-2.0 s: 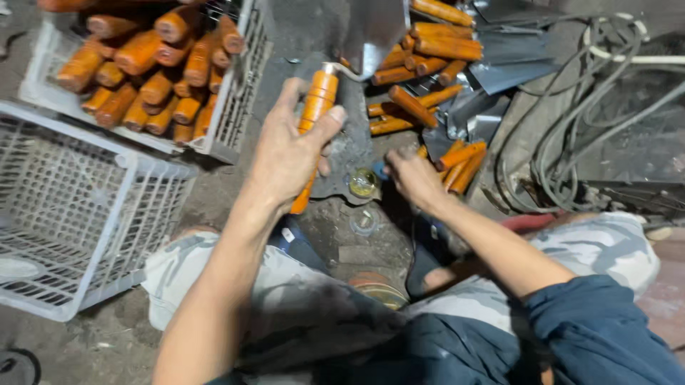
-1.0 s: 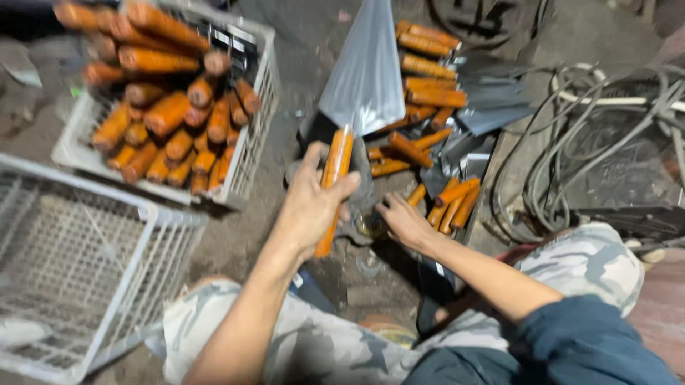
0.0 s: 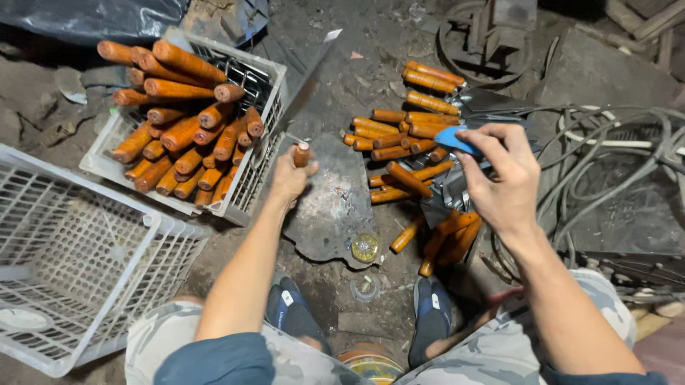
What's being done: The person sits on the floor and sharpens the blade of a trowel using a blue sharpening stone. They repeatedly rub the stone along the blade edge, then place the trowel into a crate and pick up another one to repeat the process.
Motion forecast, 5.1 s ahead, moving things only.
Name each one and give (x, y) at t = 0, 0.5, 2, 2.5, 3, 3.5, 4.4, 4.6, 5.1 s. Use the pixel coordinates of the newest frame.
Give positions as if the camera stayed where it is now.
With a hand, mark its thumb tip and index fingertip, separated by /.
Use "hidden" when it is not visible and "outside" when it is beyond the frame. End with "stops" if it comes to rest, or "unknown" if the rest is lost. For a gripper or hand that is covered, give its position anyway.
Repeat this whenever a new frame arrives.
steel trowel with orange wooden handle: (300, 143) (321, 173) (390, 189) (392, 205) (398, 210) (404, 217) (377, 179) (353, 168) (375, 164)
small blue sharpening stone: (456, 139) (464, 132) (415, 171) (431, 147) (398, 177) (386, 176) (414, 178) (428, 173) (396, 174)
left hand: (318, 164)/(313, 150) (336, 178)/(321, 157) (394, 251)/(389, 238) (391, 263)/(389, 245) (391, 266)/(387, 251) (397, 265)/(390, 248) (380, 235)/(373, 211) (363, 209)/(331, 176) (383, 210)/(374, 189)
right hand: (461, 151)/(466, 130) (470, 142)/(475, 121) (438, 198)/(426, 174) (439, 187)/(437, 152) (424, 200)/(411, 176) (411, 203)/(392, 180) (434, 209)/(419, 182) (444, 195)/(436, 171) (412, 205)/(397, 174)

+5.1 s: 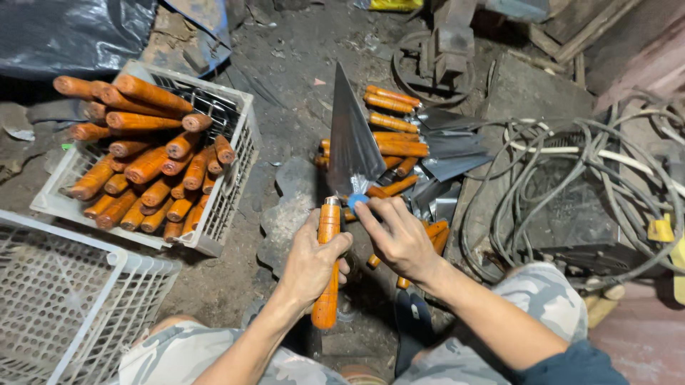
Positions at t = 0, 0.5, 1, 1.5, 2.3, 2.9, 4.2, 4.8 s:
steel trowel with orange wooden handle: (338, 192) (339, 194) (359, 205) (347, 204) (360, 218) (365, 226) (360, 246) (332, 208)
small blue sharpening stone: (359, 201) (363, 195) (371, 196) (401, 164) (379, 179) (377, 174) (459, 121) (380, 193)
left hand: (349, 236)/(339, 216) (355, 231)/(353, 229) (366, 243)/(364, 246) (360, 250)/(345, 218) (360, 264)/(340, 226) (358, 267)/(342, 232) (358, 290)/(358, 258) (348, 249)/(339, 228)
right hand: (376, 228)/(359, 201) (386, 208)/(372, 193) (390, 208)/(377, 192) (415, 178)/(409, 162) (389, 190)/(388, 172) (391, 189)/(393, 172) (471, 125)/(475, 112) (394, 205)/(391, 194)

